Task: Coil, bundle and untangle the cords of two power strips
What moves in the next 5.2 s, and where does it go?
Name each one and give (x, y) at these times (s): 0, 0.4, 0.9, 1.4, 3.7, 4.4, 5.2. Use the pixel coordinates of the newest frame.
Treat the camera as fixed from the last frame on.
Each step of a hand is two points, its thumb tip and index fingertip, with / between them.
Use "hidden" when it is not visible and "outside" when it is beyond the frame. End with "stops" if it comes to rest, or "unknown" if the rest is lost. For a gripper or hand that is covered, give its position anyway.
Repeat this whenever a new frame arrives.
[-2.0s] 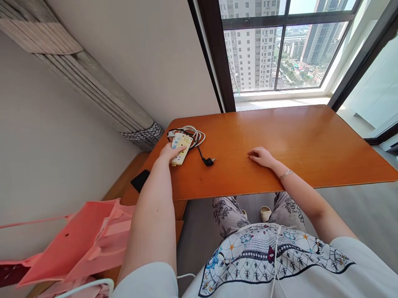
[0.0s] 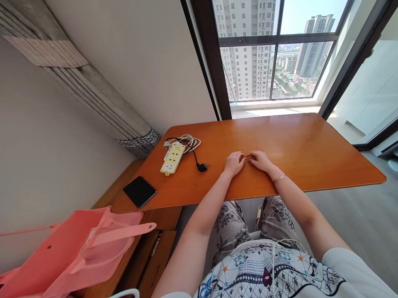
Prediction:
yellow power strip with black cord: (173, 158) (173, 158) (173, 158) (173, 158) (182, 157) (234, 158) (229, 157)
white power strip with grey cord: (169, 150) (169, 150) (169, 150) (169, 150) (177, 144) (250, 141) (245, 143)
left hand: (244, 158)/(245, 156) (243, 159)/(244, 157) (243, 160)/(245, 157) (242, 160)/(244, 157) (190, 147)/(183, 148) (240, 155)/(237, 144) (233, 148)/(231, 140)
right hand: (249, 159)/(245, 158) (249, 159)/(245, 158) (248, 159)/(244, 159) (248, 159)/(243, 160) (247, 161)/(244, 161) (260, 143)/(268, 137) (265, 145)/(270, 138)

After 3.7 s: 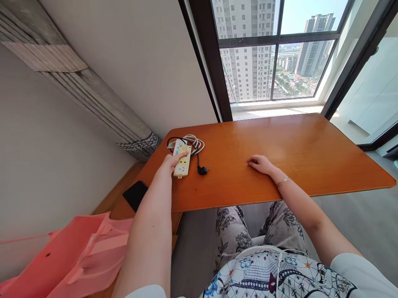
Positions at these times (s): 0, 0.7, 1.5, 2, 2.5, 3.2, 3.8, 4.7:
yellow power strip with black cord: (183, 161) (235, 162) (231, 160) (227, 160) (225, 160) (223, 161) (220, 158) (211, 158)
white power strip with grey cord: (177, 147) (252, 144) (247, 146) (245, 145) (244, 146) (243, 149) (239, 151) (236, 149)
left hand: (191, 150)/(184, 151) (242, 157)/(239, 146) (234, 150)/(232, 142) (260, 163)/(261, 157) (250, 154)/(249, 152) (250, 164)/(248, 166) (247, 156)/(245, 158) (221, 144)/(224, 148)
right hand: (249, 164)/(246, 163) (262, 145)/(270, 138) (267, 147)/(272, 140) (266, 147)/(270, 138) (258, 148)/(268, 134) (263, 145)/(270, 139) (265, 143)/(266, 138) (247, 173)/(252, 172)

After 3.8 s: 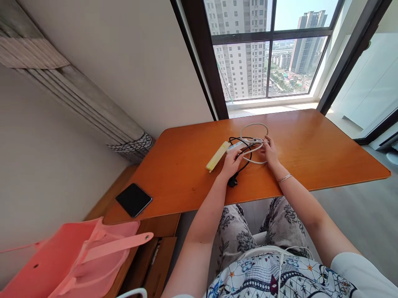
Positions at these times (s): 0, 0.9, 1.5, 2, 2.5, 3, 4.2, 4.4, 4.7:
yellow power strip with black cord: (218, 156) (208, 156) (207, 156) (208, 156) (210, 154) (211, 155) (206, 158) (210, 155) (211, 155)
left hand: (245, 153)/(243, 156) (218, 142)/(221, 146) (217, 144)/(219, 145) (222, 144)/(223, 145) (227, 143)/(227, 146) (234, 145)/(231, 148) (223, 148)/(221, 143) (240, 152)/(240, 152) (242, 152)/(243, 149)
right hand: (263, 140)/(264, 135) (245, 170)/(251, 169) (277, 139)/(271, 142) (284, 138)/(276, 140) (253, 151)/(248, 148) (250, 155)/(249, 153) (256, 151)/(252, 146) (254, 150)/(252, 146) (257, 145)/(254, 142)

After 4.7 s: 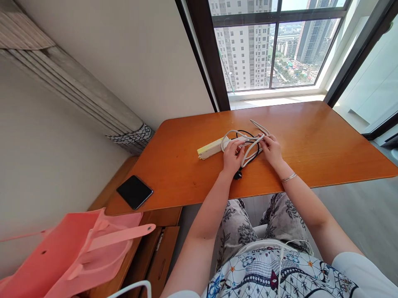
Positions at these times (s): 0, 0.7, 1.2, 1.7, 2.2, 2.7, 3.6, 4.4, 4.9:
white power strip with grey cord: (239, 142) (241, 142) (240, 143) (238, 138) (241, 137) (244, 138) (252, 127) (258, 123) (257, 126)
left hand: (244, 146)/(245, 143) (260, 161)/(254, 148) (252, 150)/(251, 150) (202, 140)/(211, 145) (211, 141)/(208, 136) (232, 146)/(234, 141) (224, 142)/(225, 139) (244, 160)/(249, 159) (243, 160)/(245, 159)
right hand: (259, 139)/(256, 136) (256, 142)/(253, 134) (267, 137)/(259, 142) (268, 131)/(266, 137) (271, 133)/(269, 133) (261, 134)/(259, 131) (255, 131)/(258, 122) (260, 130)/(259, 128) (261, 130)/(262, 130)

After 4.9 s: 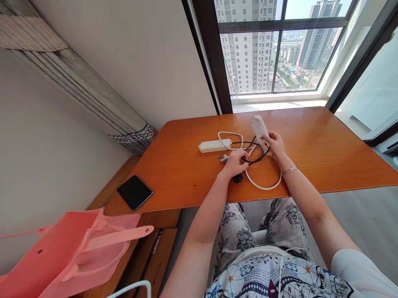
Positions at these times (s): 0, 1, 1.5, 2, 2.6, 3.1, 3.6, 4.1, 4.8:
white power strip with grey cord: (259, 130) (257, 135) (259, 140) (263, 138) (262, 134) (260, 133) (269, 131) (265, 138) (268, 139)
left hand: (245, 163)/(246, 162) (251, 161)/(249, 161) (249, 155)/(248, 160) (236, 143)/(238, 153) (231, 140)/(233, 150) (243, 149)/(240, 150) (204, 138)/(210, 144) (219, 136)/(224, 148) (252, 160)/(252, 149)
right hand: (263, 134)/(264, 134) (259, 141)/(263, 139) (269, 138)/(268, 134) (262, 142)/(264, 137) (269, 141)/(263, 139) (265, 139)/(261, 138) (265, 136)/(270, 132) (258, 140)/(261, 139) (257, 144)/(257, 139)

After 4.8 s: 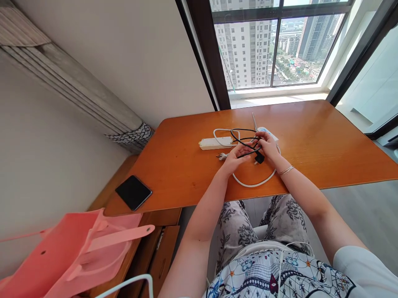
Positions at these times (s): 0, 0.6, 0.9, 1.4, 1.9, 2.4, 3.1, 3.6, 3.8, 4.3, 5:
yellow power strip with black cord: (216, 143) (231, 139) (240, 138) (242, 139) (244, 141) (244, 142) (243, 142) (242, 143) (242, 142) (242, 143) (243, 147)
left hand: (251, 156)/(251, 146) (240, 150)/(243, 147) (237, 147)/(234, 140) (252, 151)/(253, 150) (254, 157)/(252, 160) (259, 165)/(257, 176) (240, 141)/(242, 166) (173, 133)/(179, 154) (173, 139)/(178, 154) (195, 136)/(200, 153) (221, 161)/(228, 178)
right hand: (257, 141)/(257, 135) (270, 135)/(270, 128) (279, 131)/(277, 133) (264, 146)/(265, 148) (280, 146)/(273, 147) (277, 153)/(268, 151) (280, 146)/(283, 134) (303, 132)/(303, 131) (306, 132)/(307, 135) (315, 142)/(306, 146) (289, 172)/(298, 175)

